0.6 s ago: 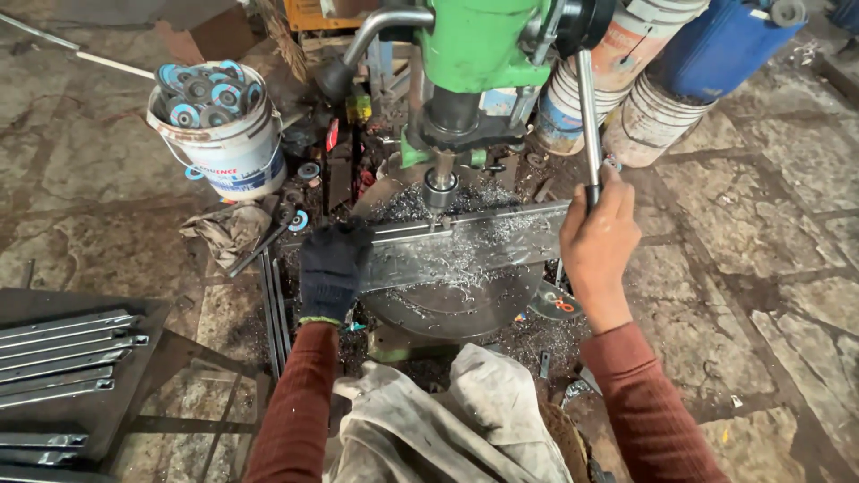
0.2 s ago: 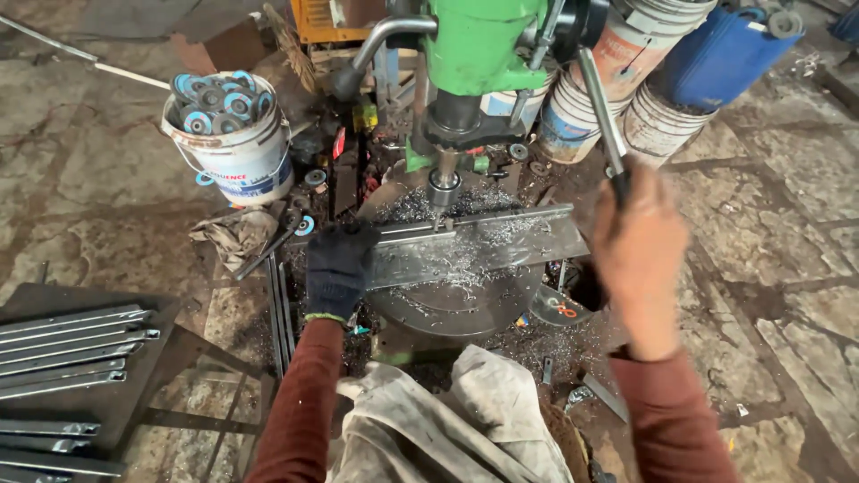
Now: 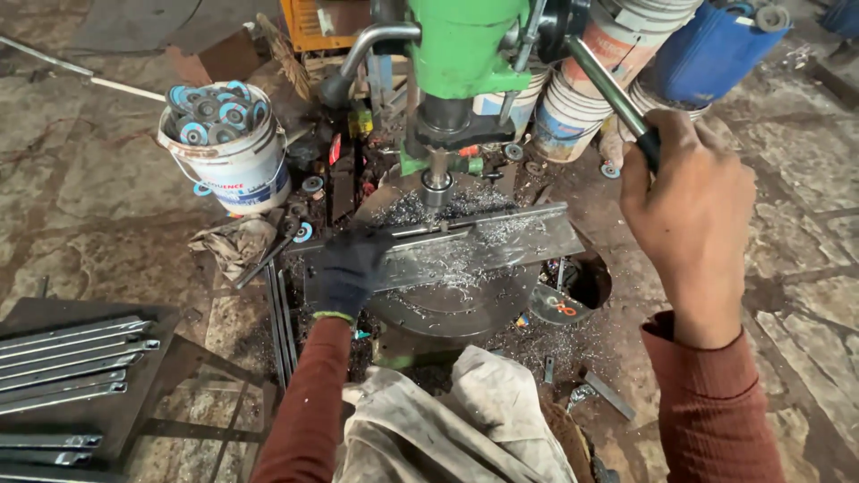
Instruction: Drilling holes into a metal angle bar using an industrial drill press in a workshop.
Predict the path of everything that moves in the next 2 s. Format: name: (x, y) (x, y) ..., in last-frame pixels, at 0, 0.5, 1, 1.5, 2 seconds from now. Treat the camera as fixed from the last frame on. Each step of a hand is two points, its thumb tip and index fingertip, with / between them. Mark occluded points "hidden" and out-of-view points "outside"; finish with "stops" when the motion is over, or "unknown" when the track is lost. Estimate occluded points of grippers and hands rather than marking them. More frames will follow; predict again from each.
drill press feed lever: (611, 91) (602, 102) (575, 120) (604, 107) (599, 105)
narrow metal bar: (413, 240) (433, 231) (435, 229) (430, 239) (421, 244)
left hand: (382, 245)/(383, 238) (412, 238)/(416, 228) (413, 236)/(414, 231) (409, 246)/(407, 229) (387, 263)/(379, 250)
right hand: (632, 148)/(650, 133) (614, 164)/(636, 143) (569, 181)/(593, 158) (624, 168)/(641, 143) (608, 167)/(630, 143)

